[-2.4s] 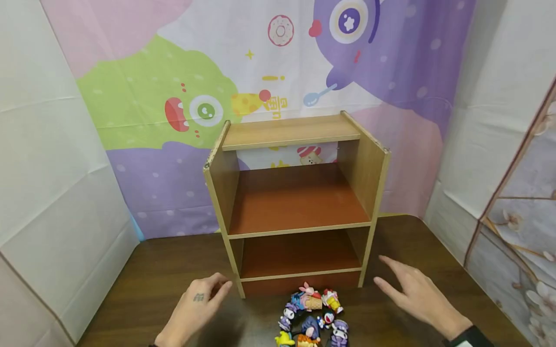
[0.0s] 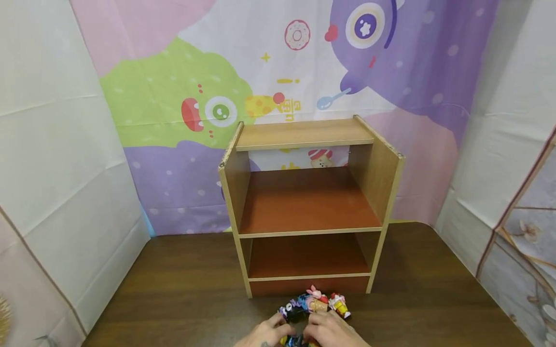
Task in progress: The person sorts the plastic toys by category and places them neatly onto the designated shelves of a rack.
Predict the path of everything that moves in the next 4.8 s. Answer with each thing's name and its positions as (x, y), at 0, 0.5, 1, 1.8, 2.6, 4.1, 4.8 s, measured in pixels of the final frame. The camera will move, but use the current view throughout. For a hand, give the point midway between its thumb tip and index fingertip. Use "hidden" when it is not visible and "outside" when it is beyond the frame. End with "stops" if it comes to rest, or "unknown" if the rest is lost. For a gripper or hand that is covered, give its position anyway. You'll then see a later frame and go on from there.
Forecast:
yellow Pikachu figure with dark hood: (291, 341) (292, 338) (293, 341) (294, 340) (289, 301) (308, 258) (308, 259)
left hand: (292, 332) (284, 334) (285, 336) (288, 337) (283, 295) (301, 254) (294, 275)
right hand: (301, 336) (293, 327) (291, 331) (293, 333) (289, 296) (309, 252) (327, 293)

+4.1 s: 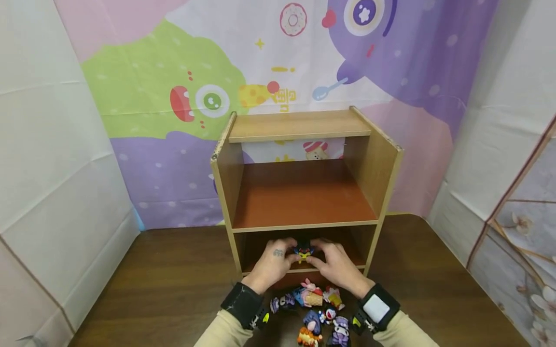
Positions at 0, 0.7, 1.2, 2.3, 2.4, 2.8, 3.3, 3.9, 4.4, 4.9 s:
Kuromi figure in lilac dress: (340, 332) (340, 332) (341, 337) (345, 333) (344, 329) (342, 305) (344, 263) (343, 252) stops
left hand: (296, 248) (289, 269) (315, 314) (327, 329) (329, 327) (333, 300) (333, 255) (328, 246) (331, 247) (329, 262)
right hand: (304, 247) (322, 287) (331, 325) (337, 320) (337, 315) (338, 293) (344, 258) (344, 248) (342, 247) (348, 259)

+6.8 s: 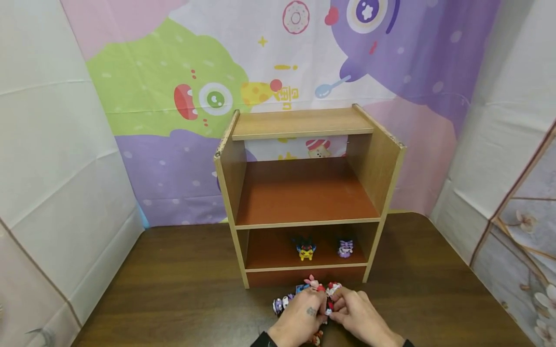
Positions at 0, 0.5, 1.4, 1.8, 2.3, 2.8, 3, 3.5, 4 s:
small Hello Kitty figure with red bow: (329, 309) (319, 302) (279, 263) (270, 257) (267, 252) stops
left hand: (318, 307) (313, 294) (273, 257) (264, 251) (260, 248) (260, 249) (259, 252) (281, 279) (284, 291)
right hand: (324, 303) (315, 292) (279, 264) (270, 257) (268, 254) (269, 255) (272, 256) (288, 281) (290, 304)

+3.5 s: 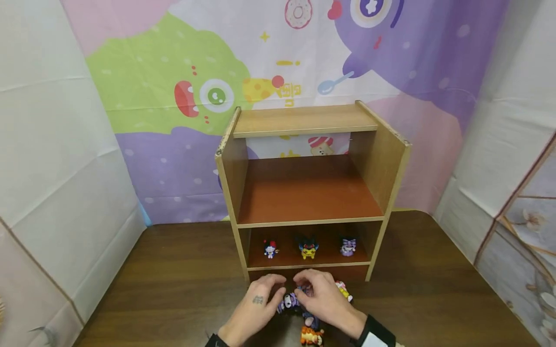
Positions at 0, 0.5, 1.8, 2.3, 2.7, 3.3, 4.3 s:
black-eared Kuromi figure with striped bow: (288, 303) (287, 303) (280, 305) (281, 303) (286, 296) (302, 268) (314, 206)
left hand: (283, 277) (286, 289) (279, 301) (278, 296) (283, 287) (296, 263) (309, 204)
right hand: (290, 279) (292, 303) (283, 298) (284, 295) (288, 286) (301, 265) (314, 204)

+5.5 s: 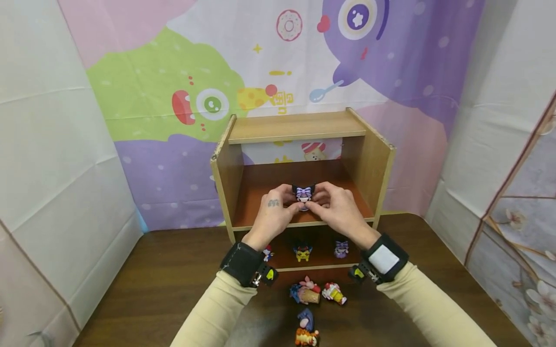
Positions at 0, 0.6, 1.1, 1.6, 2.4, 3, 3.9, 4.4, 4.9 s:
orange Tigger figure: (307, 338) (307, 338) (307, 338) (305, 336) (295, 333) (292, 334) (284, 275) (271, 232) (262, 209)
left hand: (298, 197) (285, 204) (293, 265) (303, 321) (293, 327) (286, 326) (278, 274) (267, 234) (258, 211)
right hand: (305, 198) (325, 221) (314, 303) (309, 330) (295, 321) (291, 327) (283, 274) (273, 234) (264, 211)

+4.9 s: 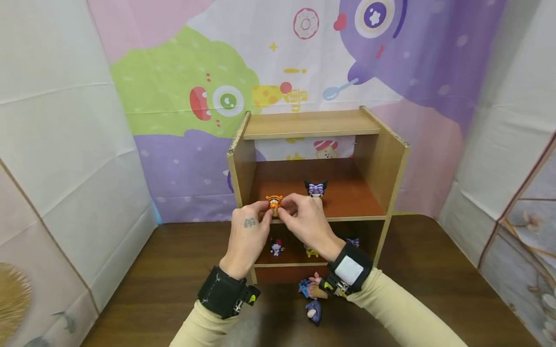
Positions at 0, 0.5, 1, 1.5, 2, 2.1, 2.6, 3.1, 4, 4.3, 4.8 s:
left hand: (271, 205) (270, 202) (267, 202) (268, 202) (268, 219) (271, 231) (294, 281) (299, 294) (300, 285) (304, 287) (306, 284)
right hand: (276, 206) (274, 202) (273, 198) (272, 199) (296, 217) (307, 228) (313, 277) (309, 285) (309, 286) (307, 283) (312, 283)

